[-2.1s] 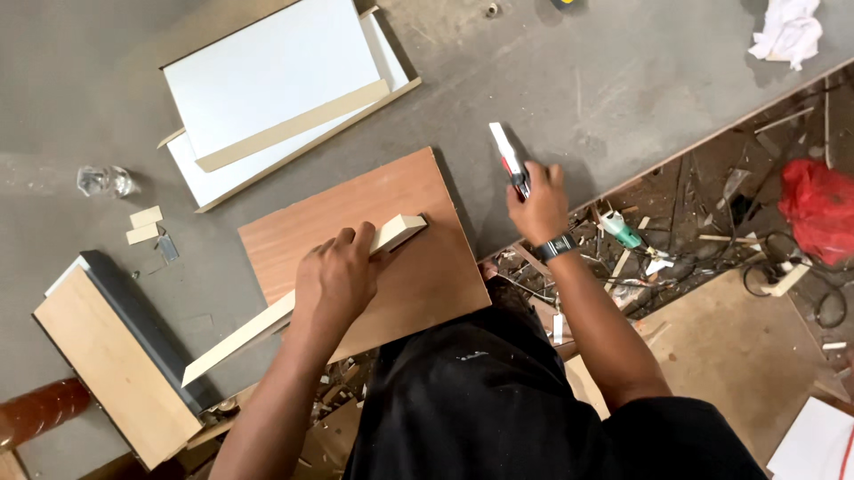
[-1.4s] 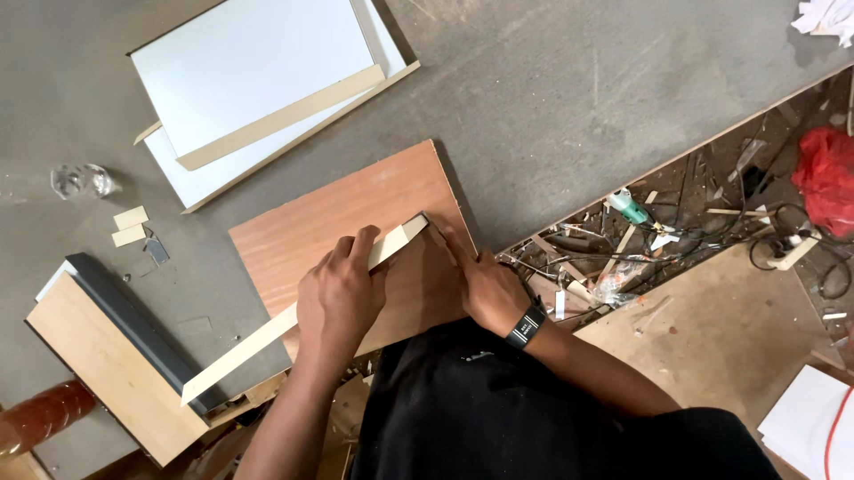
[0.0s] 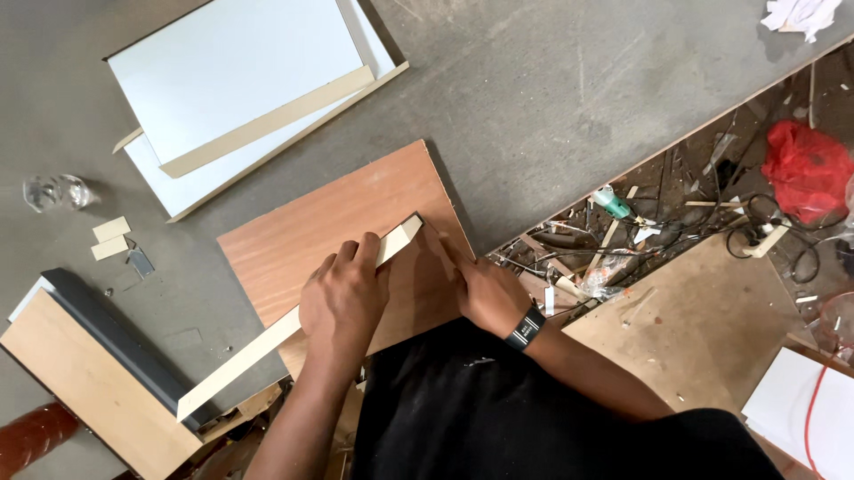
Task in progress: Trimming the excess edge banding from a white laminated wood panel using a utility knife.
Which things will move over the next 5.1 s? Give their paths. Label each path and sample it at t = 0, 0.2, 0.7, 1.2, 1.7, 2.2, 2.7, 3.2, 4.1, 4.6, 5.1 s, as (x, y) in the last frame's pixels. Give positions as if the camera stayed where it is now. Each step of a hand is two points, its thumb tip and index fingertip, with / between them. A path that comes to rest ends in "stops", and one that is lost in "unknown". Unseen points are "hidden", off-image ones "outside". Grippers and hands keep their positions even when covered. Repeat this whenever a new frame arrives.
red utility knife: (452, 249) (450, 248) (454, 254) (467, 267) (452, 250) (455, 261) (518, 192) (531, 152) stops
white laminated panel with cream edge banding: (302, 315) (302, 312) (304, 312) (300, 315) (305, 310) (303, 314) (274, 338) (280, 343) (240, 478) outside (224, 418)
left hand: (387, 267)/(369, 256) (386, 266)/(369, 256) (389, 265)/(370, 255) (386, 264)/(367, 258) (392, 264)/(367, 260) (391, 262)/(368, 260) (381, 275)/(348, 240) (334, 317)/(308, 315) outside outside (240, 408)/(203, 424)
right hand: (457, 277)/(445, 242) (452, 273)/(441, 239) (459, 279)/(439, 235) (464, 299)/(448, 257) (464, 278)/(441, 237) (467, 290)/(443, 244) (510, 213)/(527, 199) (447, 209)/(451, 186) (393, 312)/(367, 284) (451, 252)/(442, 244) (611, 249)/(627, 278)

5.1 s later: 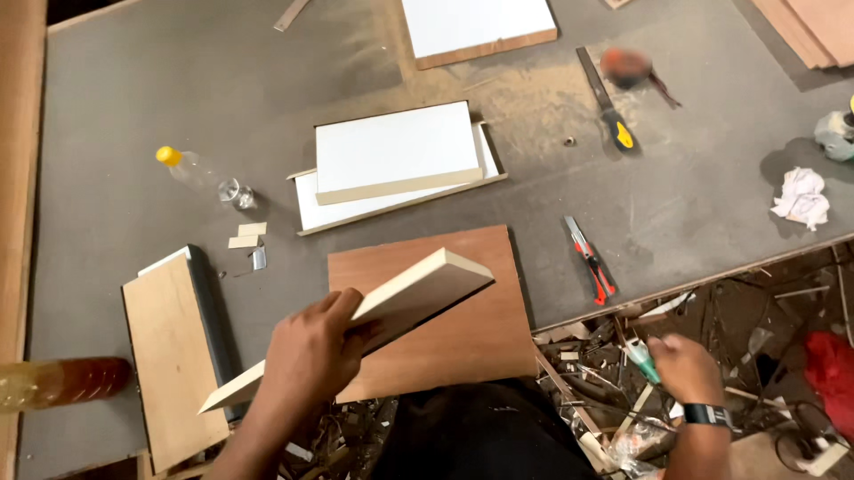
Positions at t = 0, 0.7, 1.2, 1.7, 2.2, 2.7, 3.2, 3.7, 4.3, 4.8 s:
white laminated panel with cream edge banding: (360, 327) (413, 298) (441, 320) (444, 338) (299, 323) (215, 302) (193, 346) (180, 352) stops
left hand: (371, 325)/(348, 323) (432, 327)/(439, 315) (394, 372)/(396, 358) (315, 380)/(313, 370) (228, 434)/(259, 412) outside (157, 455)/(174, 448) (133, 465)/(158, 459) (267, 342)/(252, 342) (357, 309)/(330, 320)
right hand: (654, 339)/(668, 368) (522, 294)/(497, 284) (526, 310)/(513, 310) (527, 323)/(517, 319) (344, 330)/(335, 313) (217, 368)/(218, 360) (208, 457)/(222, 439) (276, 427)/(283, 424) (474, 260)/(489, 247) (488, 249)/(503, 248)

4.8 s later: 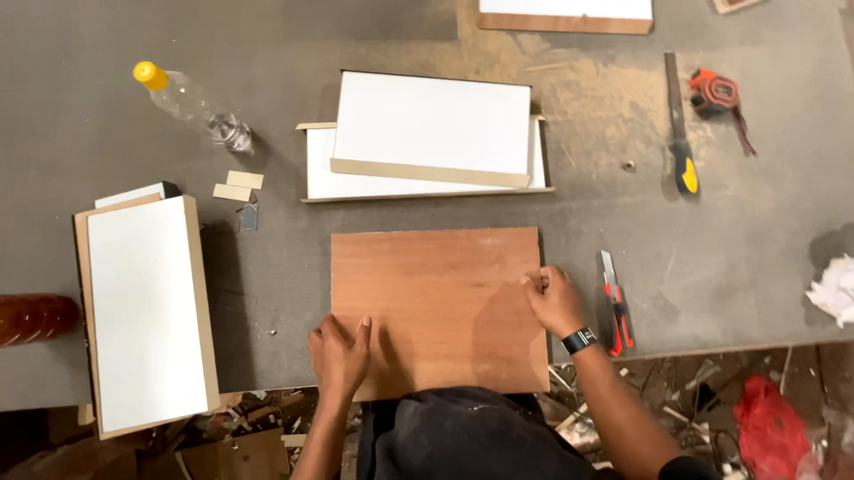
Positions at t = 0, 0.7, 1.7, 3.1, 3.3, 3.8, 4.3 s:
white laminated panel with cream edge banding: (432, 128) (435, 123) (440, 320) (420, 332) (477, 335) hidden hidden
left hand: (368, 321)/(333, 320) (359, 123)/(332, 126) (311, 366)/(298, 326) (524, 331)/(527, 303) (546, 347)/(528, 323) unknown
right hand: (523, 278)/(536, 277) (507, 119)/(530, 119) (558, 310)/(571, 268) (557, 304)/(543, 315) (621, 313)/(644, 300) (624, 345)/(631, 322) (582, 348)/(559, 318)

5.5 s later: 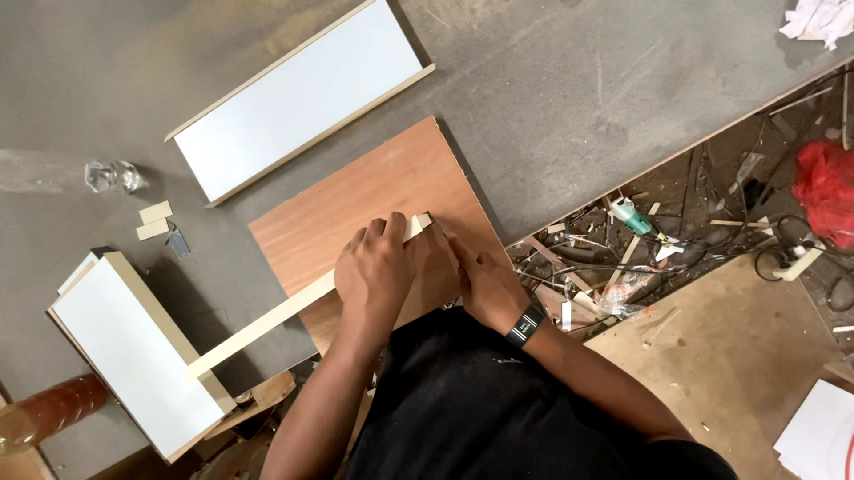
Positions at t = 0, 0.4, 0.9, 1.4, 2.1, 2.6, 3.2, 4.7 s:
red utility knife: (454, 249) (453, 248) (458, 253) (470, 260) (460, 251) (468, 265) (460, 250) (549, 188)
white laminated panel with cream edge banding: (310, 293) (308, 296) (311, 292) (306, 296) (314, 293) (310, 298) (315, 293) (306, 342)
left hand: (412, 246)/(396, 233) (414, 245)/(396, 232) (414, 243)/(396, 228) (406, 242)/(393, 237) (416, 239)/(398, 237) (411, 246)/(397, 238) (417, 242)/(397, 236) (305, 358)/(319, 348)
right hand: (463, 269)/(454, 237) (453, 273)/(443, 238) (455, 280)/(443, 239) (465, 279)/(459, 249) (452, 294)/(444, 240) (457, 295)/(454, 246) (449, 291)/(440, 239) (437, 233)/(440, 256)

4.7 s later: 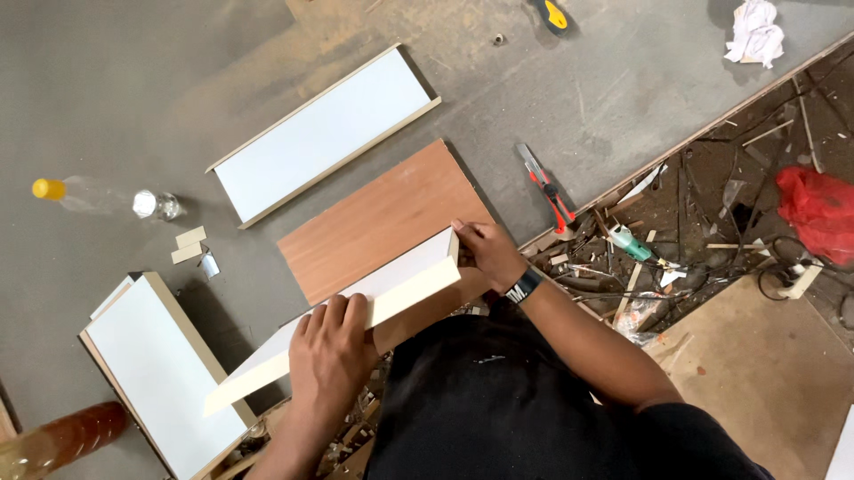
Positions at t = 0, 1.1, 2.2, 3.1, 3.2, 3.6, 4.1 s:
red utility knife: (547, 189) (547, 189) (547, 189) (547, 189) (547, 189) (540, 185) (478, 232)
white laminated panel with cream edge banding: (342, 316) (335, 329) (379, 307) (393, 277) stops
left hand: (343, 324)/(357, 313) (317, 364)/(339, 326) (395, 254)/(388, 239) (435, 322)/(438, 246) (428, 316)/(434, 242) (435, 318)/(438, 245) (431, 316)/(429, 239)
right hand: (454, 222)/(457, 244) (531, 237)/(530, 244) (449, 262)/(449, 271) (445, 232)/(444, 240) (457, 217)/(445, 229) (538, 202)/(554, 181) (479, 273)/(480, 213)

